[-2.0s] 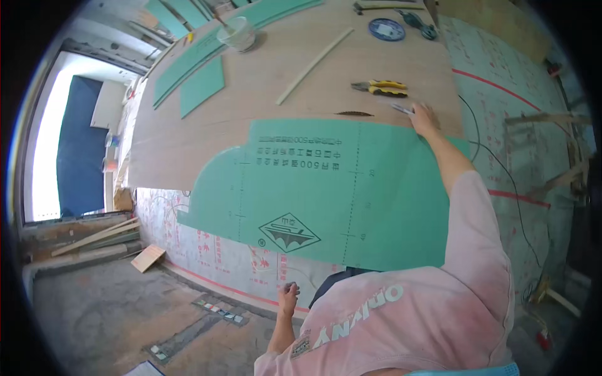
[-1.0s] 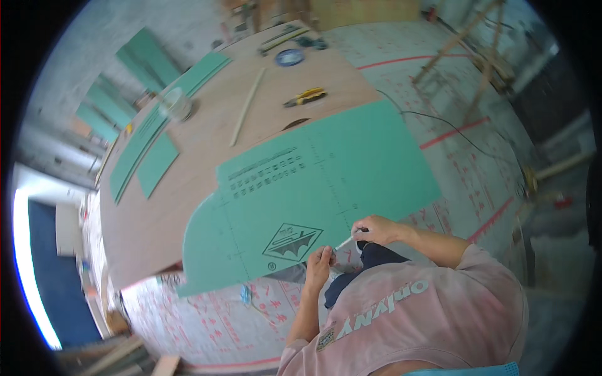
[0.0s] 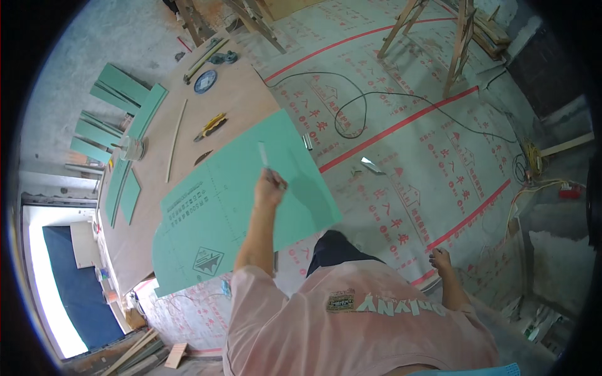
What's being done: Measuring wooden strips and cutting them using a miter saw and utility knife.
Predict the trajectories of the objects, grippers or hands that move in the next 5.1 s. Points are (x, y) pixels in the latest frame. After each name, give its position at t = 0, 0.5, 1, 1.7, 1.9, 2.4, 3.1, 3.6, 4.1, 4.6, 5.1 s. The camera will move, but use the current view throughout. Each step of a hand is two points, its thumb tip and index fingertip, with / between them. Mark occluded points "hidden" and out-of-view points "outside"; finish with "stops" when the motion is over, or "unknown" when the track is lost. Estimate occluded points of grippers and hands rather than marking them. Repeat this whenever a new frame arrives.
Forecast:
white marker pen: (263, 156) (230, 138) stops
orange tape measure: hidden hidden hidden outside outside outside outside outside outside (428, 36) (457, 108)
red pencil: hidden hidden hidden hidden hidden hidden outside hidden hidden hidden (455, 65)
left hand: (264, 168)/(270, 173) (231, 136)/(239, 135) (250, 118)/(257, 119) (378, 56)/(375, 60) (376, 55)/(376, 58) outside outside outside outside (419, 32)/(420, 34) (455, 117)/(446, 108)
right hand: (432, 248)/(432, 249) (463, 233)/(463, 236) (459, 184)/(458, 190) (493, 61)/(491, 63) (501, 26)/(500, 26) outside outside outside outside outside (452, 71)/(449, 75)

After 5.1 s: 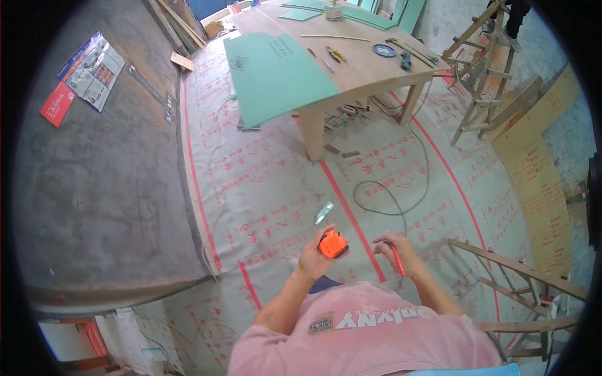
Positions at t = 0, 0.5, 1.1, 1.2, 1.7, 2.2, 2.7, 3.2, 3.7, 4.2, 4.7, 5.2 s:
orange tape measure: (333, 244) (231, 212) (192, 136) (195, 129) (196, 98) (205, 76) (222, 59) (220, 53) (219, 60) (227, 63) stops
red pencil: (398, 260) (272, 211) (219, 136) (220, 129) (209, 101) (217, 80) (228, 69) (221, 66) (230, 107) (247, 124) (249, 117) (244, 114)
left hand: (319, 234)/(334, 230) (224, 204)/(235, 197) (189, 127)/(199, 129) (193, 122)/(202, 123) (199, 93)/(204, 94) (211, 71)/(213, 74) (226, 57)/(229, 61) (224, 52)/(225, 56) (225, 57)/(223, 60) (231, 57)/(231, 62) stops
right hand: (381, 243)/(377, 241) (249, 203)/(252, 204) (206, 126)/(207, 130) (206, 120)/(208, 124) (199, 92)/(202, 96) (210, 71)/(212, 75) (225, 59)/(228, 63) (223, 58)/(227, 60) (235, 98)/(235, 103) (250, 113)/(252, 120) (251, 108)/(252, 113) (248, 104)/(248, 108)

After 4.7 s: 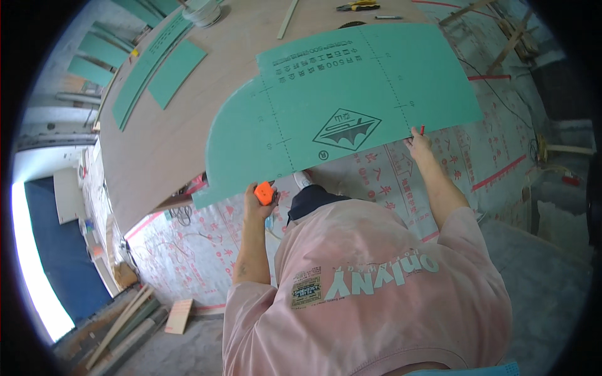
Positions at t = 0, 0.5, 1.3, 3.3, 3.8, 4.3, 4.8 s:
orange tape measure: (264, 194) (265, 202) (323, 173) (312, 177) (309, 146) (314, 130) (286, 157)
red pencil: (422, 132) (421, 136) (348, 162) (283, 31) (330, 54) (352, 118) (391, 50)
pale wooden strip with red marks: (289, 16) (289, 16) (289, 16) outside (309, 7) (348, 75) (342, 83)
left hand: (256, 182)/(268, 180) (261, 188)/(270, 188) (323, 158)/(320, 140) (303, 156)/(306, 158) (300, 130)/(307, 129) (327, 129)/(324, 136) (301, 159)/(298, 160)
right hand: (412, 126)/(412, 129) (411, 128)/(411, 131) (327, 162)/(330, 163) (289, 31)/(296, 24) (320, 56)/(323, 53) (343, 108)/(352, 108) (379, 46)/(376, 48)

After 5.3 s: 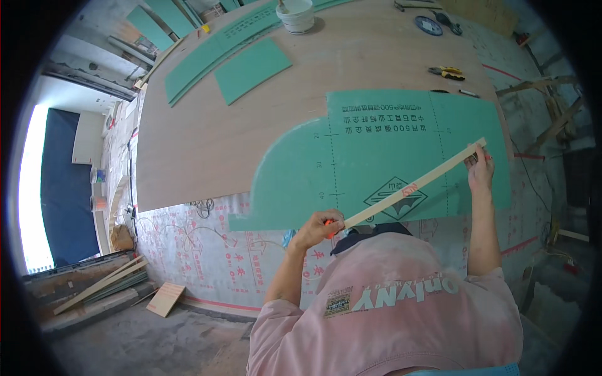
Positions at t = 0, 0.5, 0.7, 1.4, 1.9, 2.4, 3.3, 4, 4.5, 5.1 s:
orange tape measure: (329, 226) (335, 257) (344, 277) (329, 302) (329, 322) (330, 318) (331, 313) (338, 305) (352, 301) (374, 297)
red pencil: (466, 139) (471, 139) (462, 146) (469, 203) (395, 281) (384, 285) (382, 286) (357, 303) (361, 300) (384, 284)
pale wooden strip with red marks: (414, 186) (399, 186) (397, 202) (358, 232) (325, 312) (329, 310) (329, 305) stops
left hand: (341, 225)/(341, 227) (337, 246)/(342, 252) (340, 265)/(348, 270) (306, 296)/(324, 290) (318, 312)/(330, 303) (323, 309)/(332, 304) (327, 304)/(331, 301) (332, 299)/(338, 295) (332, 305)/(339, 299) (323, 306)/(330, 299)
right hand: (479, 144)/(476, 143) (457, 131)/(454, 130) (448, 132)/(443, 134) (445, 190)/(436, 191) (378, 280)/(373, 284) (372, 284)/(373, 288) (372, 287)/(375, 292) (346, 306)/(351, 292) (347, 301)/(352, 291) (368, 287)/(365, 287)

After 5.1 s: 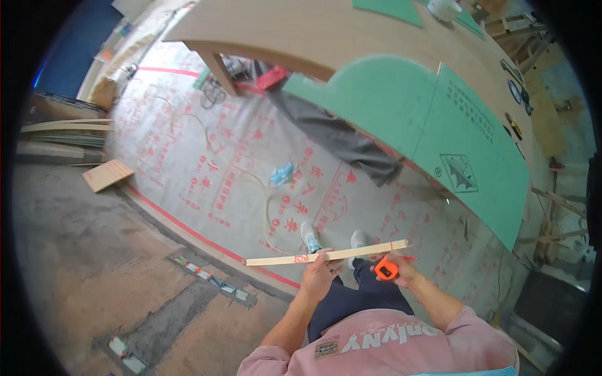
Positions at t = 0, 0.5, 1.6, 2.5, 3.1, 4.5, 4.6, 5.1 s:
orange tape measure: (387, 270) (370, 243) (171, 101) (170, 29) hidden outside outside outside
red pencil: (406, 258) (389, 233) (173, 91) (173, 25) hidden outside outside outside
pale wooden strip with red marks: (326, 256) (312, 248) (137, 175) (115, 99) (147, 27) outside outside outside
left hand: (322, 255)/(331, 250) (320, 253)/(336, 251) (141, 172)/(143, 175) (118, 97)/(116, 100) (149, 27)/(146, 31) outside outside outside
right hand: (388, 254)/(378, 254) (366, 226)/(359, 231) (164, 97)/(168, 100) (169, 25)/(171, 28) (204, 41)/(206, 48) outside outside outside

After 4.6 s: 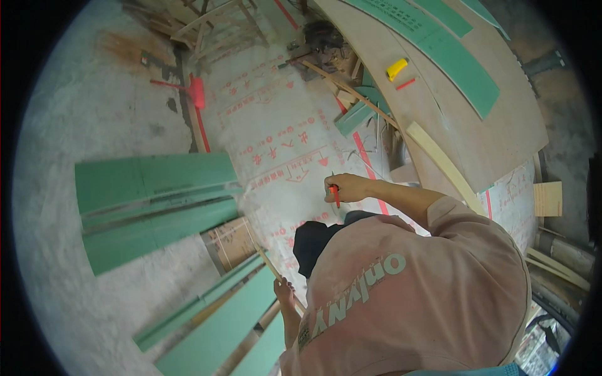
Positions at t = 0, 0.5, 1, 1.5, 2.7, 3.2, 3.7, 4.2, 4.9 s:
orange tape measure: (333, 192) (335, 64) hidden hidden hidden hidden hidden hidden hidden
red pencil: (337, 198) (329, 71) (377, 52) (383, 56) hidden hidden hidden hidden hidden
pale wooden strip with red marks: (280, 279) (212, 187) (193, 97) (235, 36) (299, 39) (303, 41) stops
long tan wooden strip: (350, 90) (350, 90) (350, 90) (350, 90) (330, 98) (316, 54) stops
miter saw: (320, 42) (320, 42) (320, 42) (320, 42) (320, 42) (320, 42) (310, 45) (307, 52) (307, 54)
left hand: (285, 277)/(282, 275) (215, 187)/(216, 190) (192, 98)/(193, 99) (225, 39)/(225, 41) (298, 42)/(303, 41) (303, 45)/(306, 42) stops
right hand: (329, 201)/(335, 194) (329, 67)/(336, 63) (382, 50)/(390, 49) (383, 54)/(403, 54) (304, 92)/(306, 94) (341, 40)/(349, 43) (320, 36)/(325, 38) (307, 49)/(313, 53) (303, 51)/(310, 57)

